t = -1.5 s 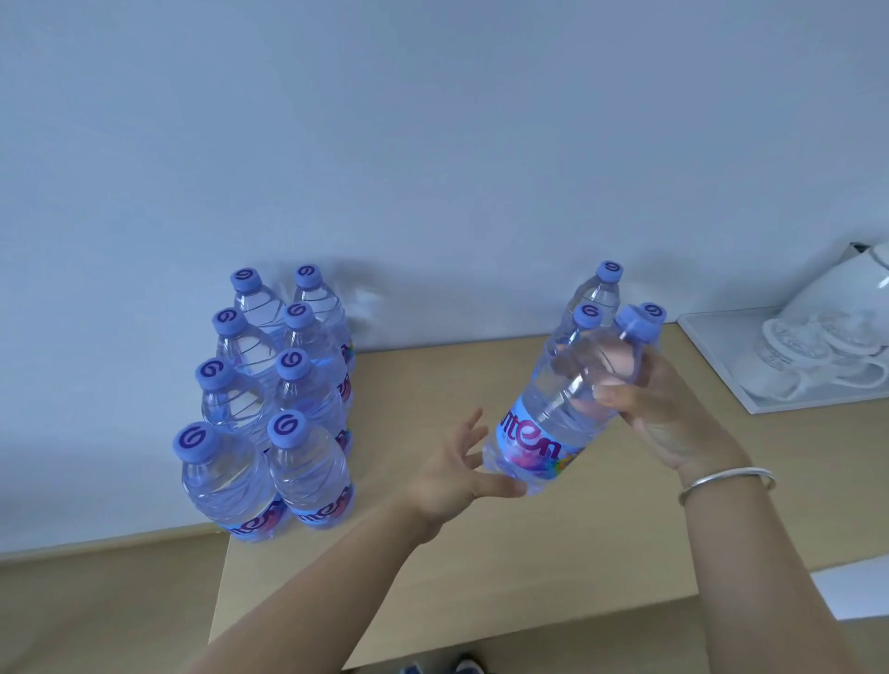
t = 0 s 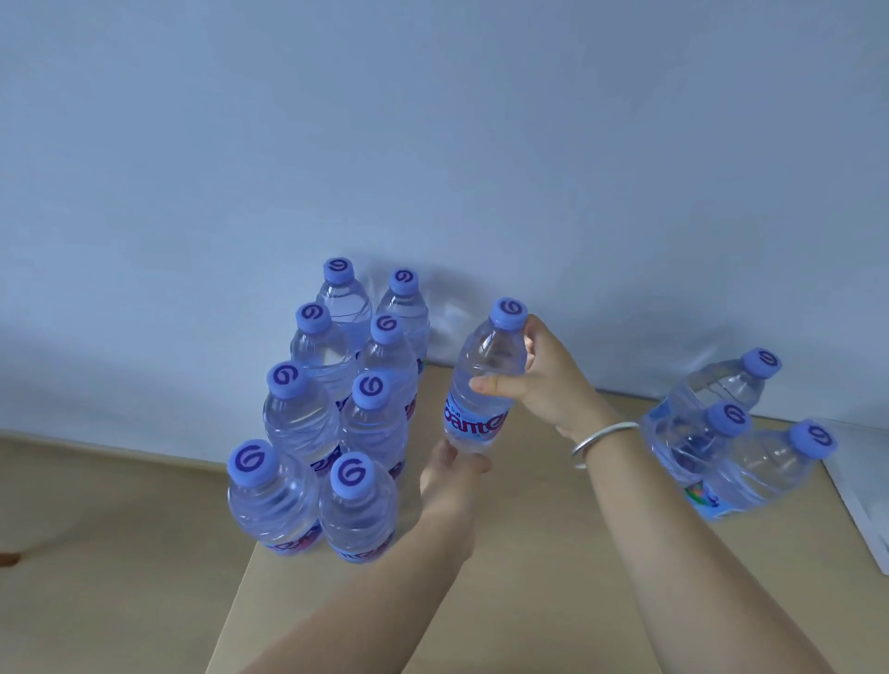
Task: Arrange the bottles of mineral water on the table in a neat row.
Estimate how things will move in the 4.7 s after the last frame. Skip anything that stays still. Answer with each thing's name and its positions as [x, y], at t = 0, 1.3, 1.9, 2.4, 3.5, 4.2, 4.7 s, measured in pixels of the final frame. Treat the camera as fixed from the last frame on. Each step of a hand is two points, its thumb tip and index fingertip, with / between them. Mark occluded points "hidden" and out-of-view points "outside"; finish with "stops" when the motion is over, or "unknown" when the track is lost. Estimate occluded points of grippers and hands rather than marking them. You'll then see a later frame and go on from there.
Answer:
clear water bottle with blue cap: [486, 378] [460, 330] stops
clear water bottle with blue cap: [688, 445] [688, 445] [673, 454] [625, 451] [563, 424] [465, 414] [448, 388]
left hand: [485, 465]/[475, 435] [456, 403]/[459, 397] [549, 466]/[535, 441] [600, 542]/[566, 448] [561, 562]/[530, 481] [488, 528]/[441, 453] unknown
right hand: [468, 381]/[489, 331] [481, 366]/[502, 326] [659, 413]/[731, 404] [645, 382]/[704, 393] [555, 363]/[588, 344] [446, 411]/[471, 355] [435, 397]/[452, 347]

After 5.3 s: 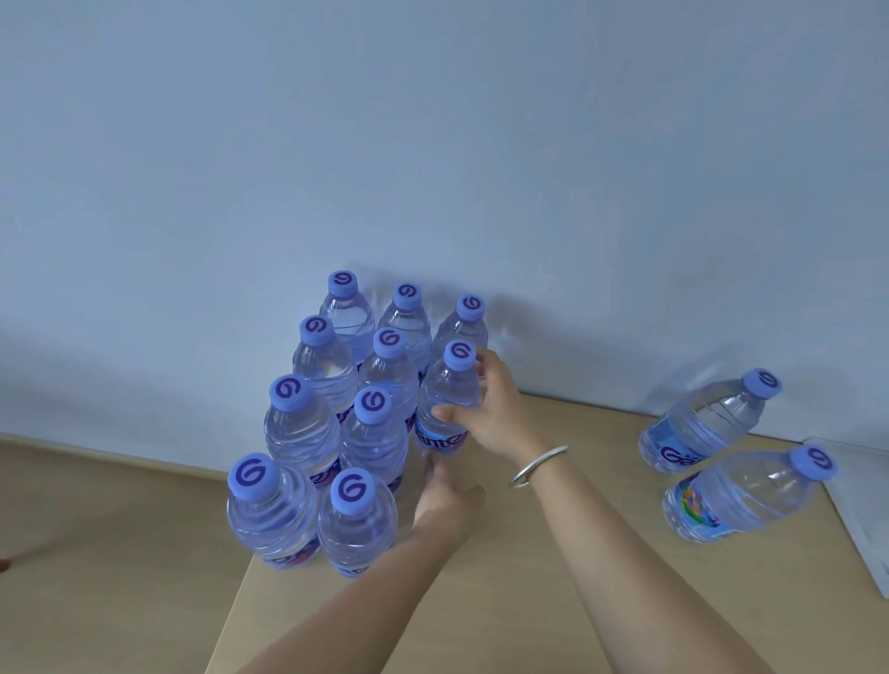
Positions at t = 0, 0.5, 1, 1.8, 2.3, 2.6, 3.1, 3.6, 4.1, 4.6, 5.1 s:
clear water bottle with blue cap: [740, 495] [740, 495] [740, 495] [626, 474] [582, 477] [538, 474] [451, 467] [446, 453] stops
left hand: [478, 486]/[441, 449] [504, 525]/[478, 475] [544, 526]/[515, 474] [561, 498]/[584, 496] [553, 590]/[548, 526] [526, 572]/[517, 524] [479, 566]/[453, 535] [487, 535]/[456, 507] [502, 555]/[475, 523] [611, 532]/[562, 498] [620, 502]/[572, 476]
right hand: [431, 409]/[457, 352] [761, 449]/[865, 447] [734, 457]/[774, 464] [641, 411]/[650, 405] [569, 425]/[594, 392] [520, 441]/[542, 400] [416, 478]/[448, 434] [411, 465]/[447, 411] [413, 484]/[454, 411] [697, 414]/[751, 408] [687, 397]/[737, 396]

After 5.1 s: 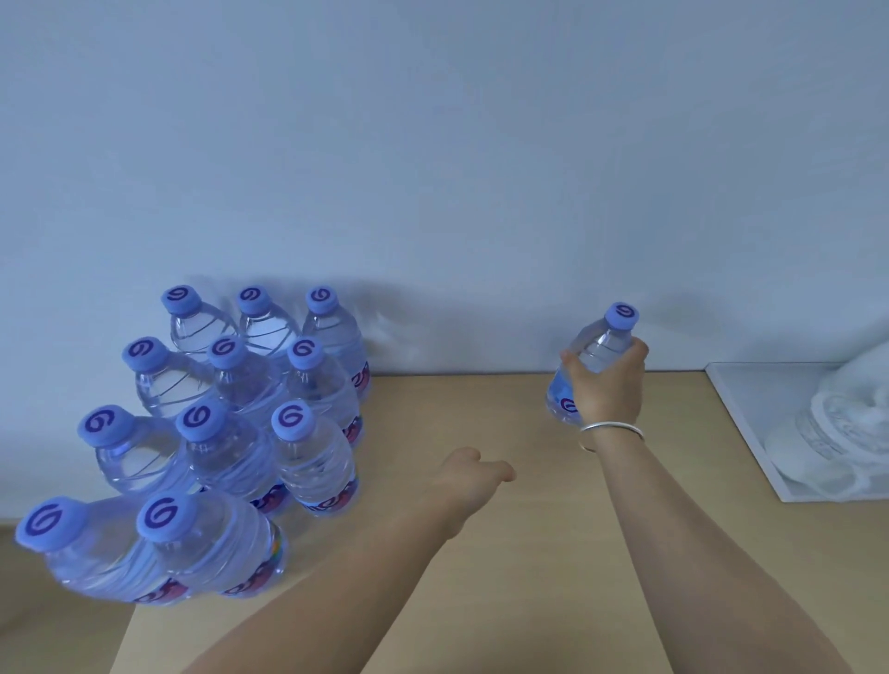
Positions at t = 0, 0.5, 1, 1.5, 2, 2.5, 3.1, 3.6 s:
clear water bottle with blue cap: [590, 363] [531, 396] [403, 472] [290, 523] [300, 529] [289, 552] [283, 553] [308, 540]
left hand: [511, 464]/[475, 448] [471, 434]/[482, 432] [372, 511]/[466, 517] [248, 609]/[379, 576] [324, 639]/[340, 579] [303, 637]/[304, 601] [235, 660]/[250, 616] [88, 510]/[150, 517]
right hand: [566, 349]/[614, 338] [525, 368]/[545, 340] [430, 381]/[441, 339] [335, 394]/[357, 366] [274, 474]/[311, 413] [256, 571]/[280, 495] [263, 579]/[285, 487] [255, 606]/[297, 529]

